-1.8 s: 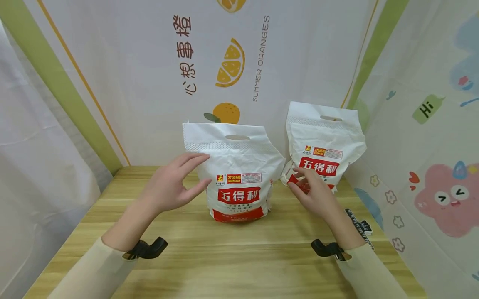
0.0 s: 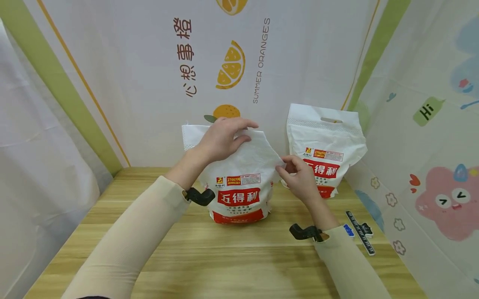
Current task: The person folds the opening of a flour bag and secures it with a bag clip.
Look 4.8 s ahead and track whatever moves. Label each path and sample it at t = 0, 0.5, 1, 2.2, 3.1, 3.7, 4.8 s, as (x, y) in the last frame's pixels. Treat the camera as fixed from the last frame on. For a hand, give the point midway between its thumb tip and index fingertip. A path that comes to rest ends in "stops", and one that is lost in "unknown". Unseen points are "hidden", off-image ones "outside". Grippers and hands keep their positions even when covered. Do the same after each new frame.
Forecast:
left hand: (250, 132) (254, 147) (246, 158) (243, 158) (237, 151) (233, 152) (238, 154)
right hand: (275, 166) (276, 167) (270, 173) (259, 171) (267, 175) (267, 176) (260, 172)

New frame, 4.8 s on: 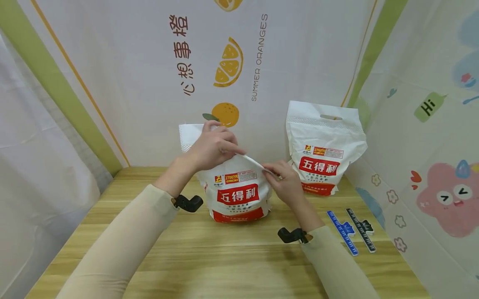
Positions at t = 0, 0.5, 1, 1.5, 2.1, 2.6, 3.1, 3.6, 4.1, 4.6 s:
right hand: (259, 171) (259, 172) (264, 175) (267, 176) (263, 173) (249, 162) (256, 168) (262, 172) (266, 176) (267, 177)

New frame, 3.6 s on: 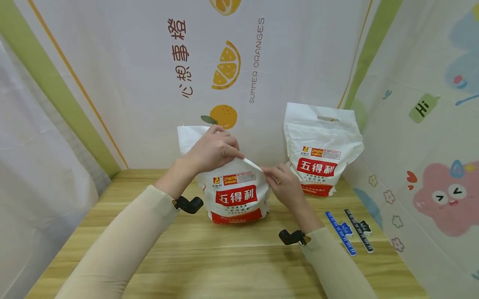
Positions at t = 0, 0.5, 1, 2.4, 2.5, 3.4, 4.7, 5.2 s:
blue bag clip: (342, 232) (342, 232) (342, 232) (342, 232) (342, 232) (342, 233) (334, 231) (328, 210)
right hand: (260, 173) (264, 177) (265, 178) (282, 185) (290, 190) (342, 223) (334, 225) (330, 204)

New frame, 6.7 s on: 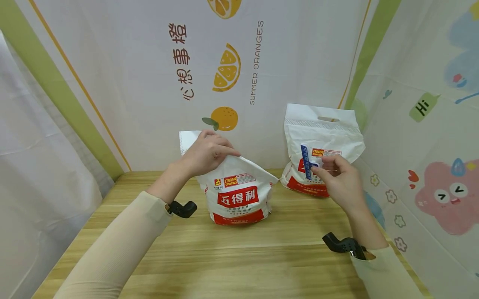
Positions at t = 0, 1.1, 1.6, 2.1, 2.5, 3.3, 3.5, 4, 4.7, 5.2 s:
blue bag clip: (308, 164) (277, 164) (260, 167) (254, 165) (250, 163) (248, 164) (248, 163) (249, 163) (255, 167) (256, 168)
right hand: (313, 165) (283, 166) (268, 170) (260, 168) (255, 165) (252, 165) (252, 165) (252, 165) (269, 181) (270, 183)

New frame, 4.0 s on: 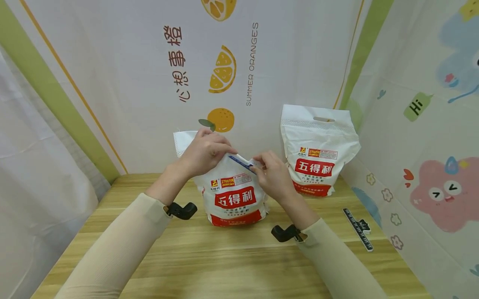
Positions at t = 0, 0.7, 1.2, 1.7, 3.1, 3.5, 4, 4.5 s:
left hand: (228, 153) (230, 157) (231, 157) (230, 152) (189, 156) (190, 154) (190, 175) (200, 174)
right hand: (249, 166) (266, 181) (266, 184) (267, 184) (259, 174) (258, 173) (261, 175) (259, 177)

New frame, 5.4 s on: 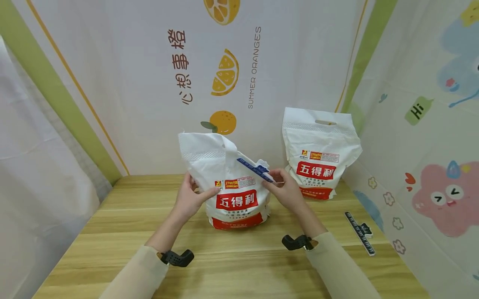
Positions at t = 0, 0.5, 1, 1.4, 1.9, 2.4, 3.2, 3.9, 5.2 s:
white flour bag with red label: (231, 181) (231, 181) (231, 182) (231, 181) (227, 181) (219, 180) (203, 178) (189, 176) (169, 167)
blue bag clip: (256, 169) (256, 169) (256, 169) (256, 169) (251, 168) (244, 166) (227, 164) (213, 161) (191, 151)
left hand: (207, 180) (214, 185) (217, 194) (216, 195) (212, 194) (205, 194) (190, 193) (176, 191) (156, 183)
right hand: (261, 180) (257, 186) (255, 193) (255, 195) (250, 194) (243, 193) (228, 190) (214, 188) (197, 177)

